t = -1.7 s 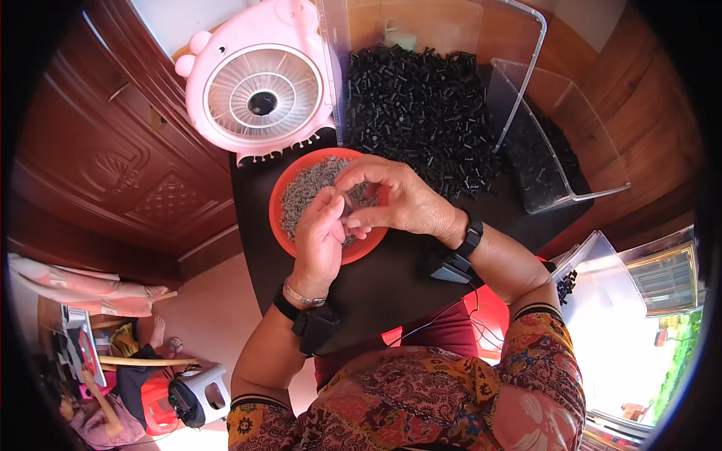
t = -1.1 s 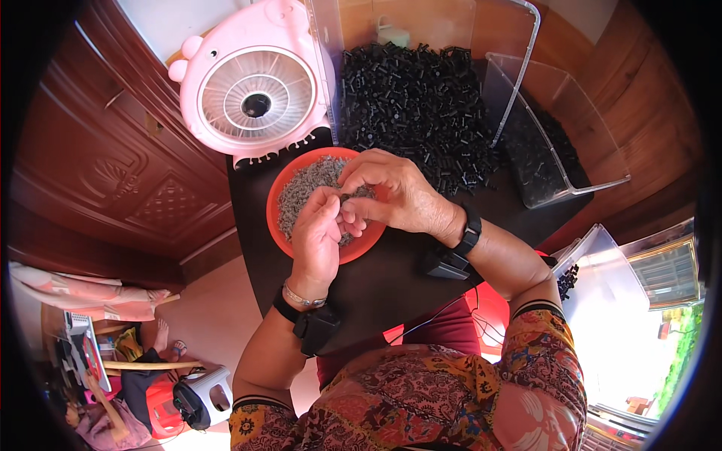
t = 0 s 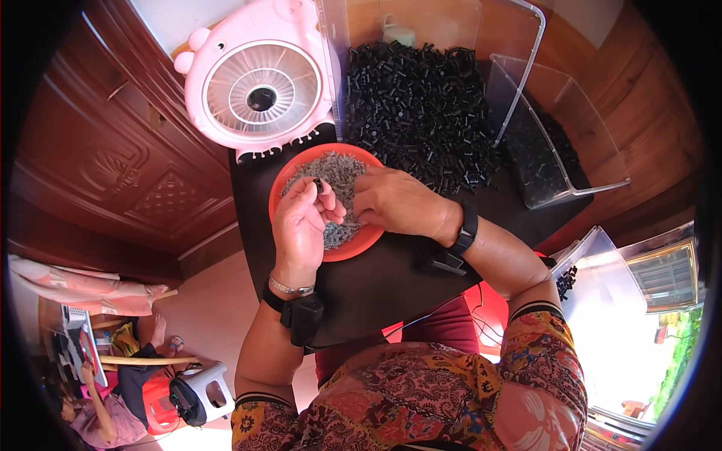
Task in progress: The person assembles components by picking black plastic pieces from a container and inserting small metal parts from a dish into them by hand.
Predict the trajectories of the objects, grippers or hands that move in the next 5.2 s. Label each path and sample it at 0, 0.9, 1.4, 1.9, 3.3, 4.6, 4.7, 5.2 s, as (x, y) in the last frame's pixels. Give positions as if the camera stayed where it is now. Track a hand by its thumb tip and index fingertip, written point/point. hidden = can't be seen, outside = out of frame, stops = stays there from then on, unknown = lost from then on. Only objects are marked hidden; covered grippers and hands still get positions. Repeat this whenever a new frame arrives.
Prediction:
small black plastic clip piece: (318, 185) (333, 192) (341, 196) (332, 191) (339, 195) (349, 196) (354, 198) (362, 198)
small black plastic clip piece: hidden hidden hidden hidden hidden (385, 158) (379, 164) (363, 190)
left hand: (307, 181)/(323, 191) (353, 201)/(361, 210) (331, 192)/(345, 196) (324, 186)/(336, 196) (330, 193)/(342, 197) (342, 196)/(350, 204) (348, 198)/(354, 206) (355, 202)/(363, 208)
right hand: (368, 222)/(364, 213) (357, 191)/(367, 195) (356, 193)/(359, 194) (362, 187)/(358, 181) (370, 183)/(368, 161) (398, 159)/(394, 157) (384, 164)/(378, 164) (368, 186)/(360, 186)

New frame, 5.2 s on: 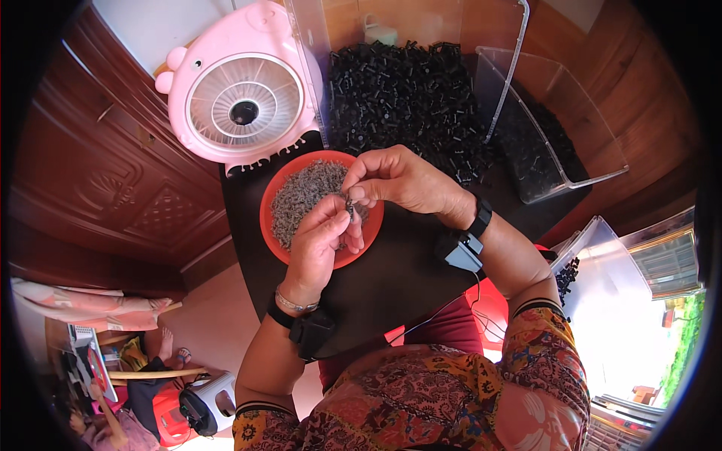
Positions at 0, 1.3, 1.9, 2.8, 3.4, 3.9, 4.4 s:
small black plastic clip piece: (349, 206) hidden (334, 202) hidden hidden hidden hidden
small black plastic clip piece: (349, 198) hidden (331, 198) hidden hidden hidden hidden
left hand: (342, 211)/(351, 216) (338, 209)/(349, 218) (325, 202)/(338, 201) (315, 206)/(333, 209) (321, 201)/(336, 208) stops
right hand: (353, 194)/(346, 194) (351, 200)/(349, 198) (344, 225)/(329, 187) (357, 195)/(353, 174) (403, 155)/(402, 150) (390, 165)/(390, 160) (383, 165)/(377, 167)

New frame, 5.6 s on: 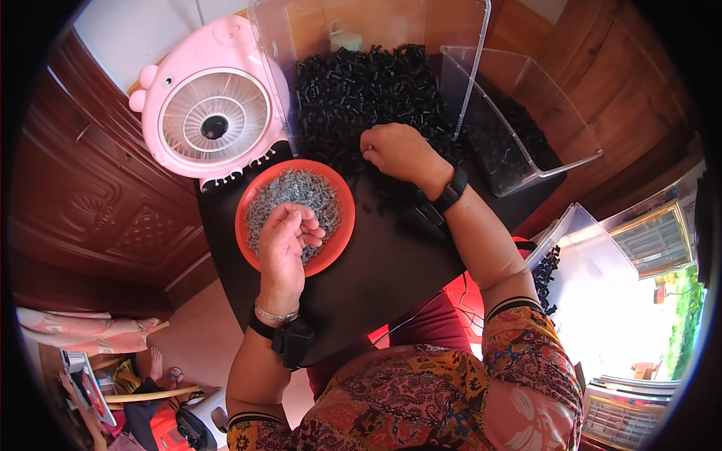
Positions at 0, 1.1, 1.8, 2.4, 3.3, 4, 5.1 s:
small black plastic clip piece: hidden (306, 207) (283, 205) (285, 206) (316, 215) (307, 213) (324, 216)
left hand: (293, 212)/(307, 216) (308, 211)/(311, 212) (273, 205)/(285, 205) (277, 204)/(289, 207) (310, 212)/(317, 215) (300, 211)/(309, 215) (319, 217)/(328, 220)
right hand: (369, 155)/(369, 151) (316, 207)/(311, 203) (327, 240)/(322, 230) (314, 205)/(311, 203) (324, 199)/(322, 199) (370, 203)/(364, 198) (329, 206)/(322, 203)

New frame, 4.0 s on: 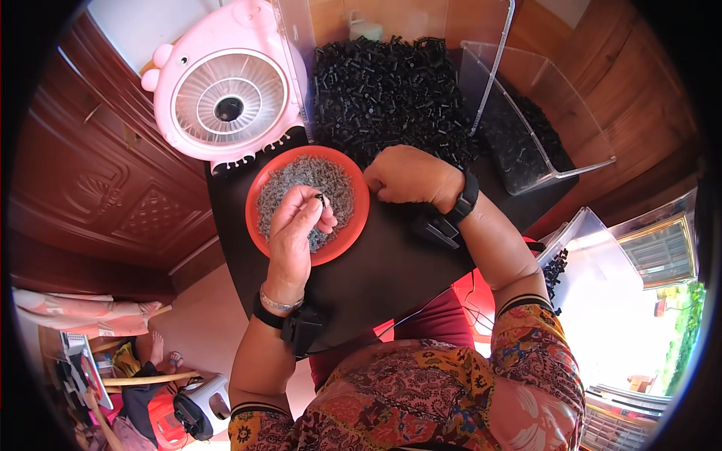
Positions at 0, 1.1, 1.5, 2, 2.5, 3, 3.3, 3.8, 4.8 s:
small black plastic clip piece: (322, 200) (338, 204) (342, 205) (344, 208) (337, 204) (332, 205) (332, 207) (323, 202) hidden
small black plastic clip piece: hidden (338, 196) (341, 198) (341, 202) (333, 200) (330, 200) (329, 201) (321, 197) hidden
left hand: (315, 197)/(323, 202) (333, 205)/(342, 208) (337, 207)/(344, 212) (339, 208)/(345, 215) (334, 208)/(342, 209) (327, 205)/(336, 213) (325, 204)/(335, 210) (315, 199)/(327, 199) (308, 199)/(326, 201)
right hand: (384, 194)/(378, 188) (345, 193)/(337, 191) (348, 196)/(341, 193) (351, 198)/(344, 194) (341, 198)/(334, 197) (335, 196)/(328, 193) (333, 200)/(328, 198) (333, 222)/(319, 188) (512, 66)/(539, 48)

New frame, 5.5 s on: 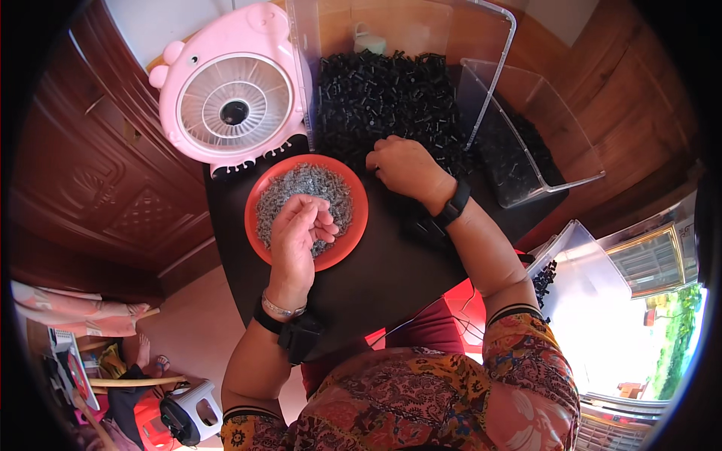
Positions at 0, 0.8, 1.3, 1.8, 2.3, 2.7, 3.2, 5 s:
small black plastic clip piece: hidden (331, 197) (321, 199) (309, 201) (302, 196) (294, 197) (300, 198) (339, 216)
small metal spring: hidden hidden hidden hidden hidden hidden (324, 194) (336, 210)
left hand: (308, 203)/(322, 208) (312, 201)/(325, 208) (312, 202)/(326, 208) (300, 200)/(315, 205) (290, 196)/(305, 201) (283, 195)/(297, 200) (289, 197)/(302, 201) (330, 212)/(338, 216)
right hand: (382, 172)/(376, 169) (338, 199)/(329, 198) (328, 210)/(321, 200) (335, 193)/(327, 191) (338, 221)/(337, 217) (338, 230)/(337, 223) (332, 194)/(324, 190) (345, 212)/(340, 202)

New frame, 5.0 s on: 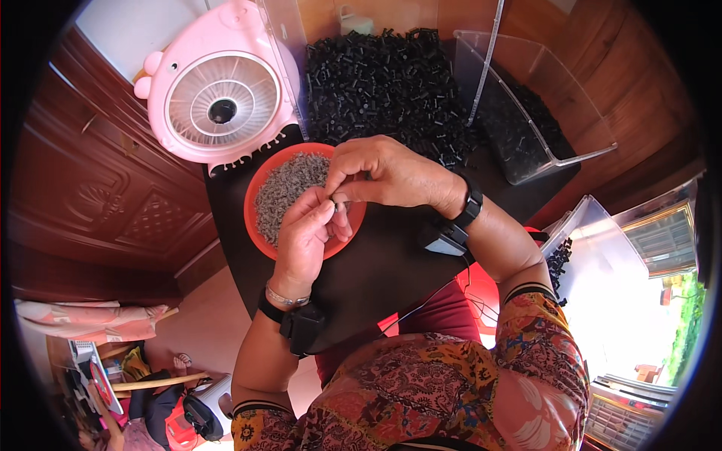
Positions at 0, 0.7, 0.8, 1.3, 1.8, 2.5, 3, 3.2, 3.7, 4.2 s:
small black plastic clip piece: (335, 204) (318, 191) (318, 191) (322, 194) (325, 193) (322, 199) (314, 192) (316, 196) (319, 208) hidden
small black plastic clip piece: hidden hidden hidden (321, 168) (320, 184) (317, 189) (314, 186) (316, 192) (319, 205) hidden
left hand: (326, 201)/(335, 205) (310, 191)/(321, 197) (310, 190)/(321, 196) (316, 195)/(327, 198) (317, 195)/(328, 201) (311, 198)/(330, 199) (306, 196)/(323, 195) (307, 195)/(319, 196) (307, 199)/(319, 205) (288, 196)/(308, 193)
right hand: (340, 200)/(334, 190) (398, 195)/(394, 190) (396, 191)/(392, 187) (327, 163)/(319, 164) (326, 180)/(318, 184) (324, 182)/(318, 192) (322, 202)/(317, 187) (324, 218)/(317, 183) (328, 217)/(323, 199) (484, 59)/(504, 44)

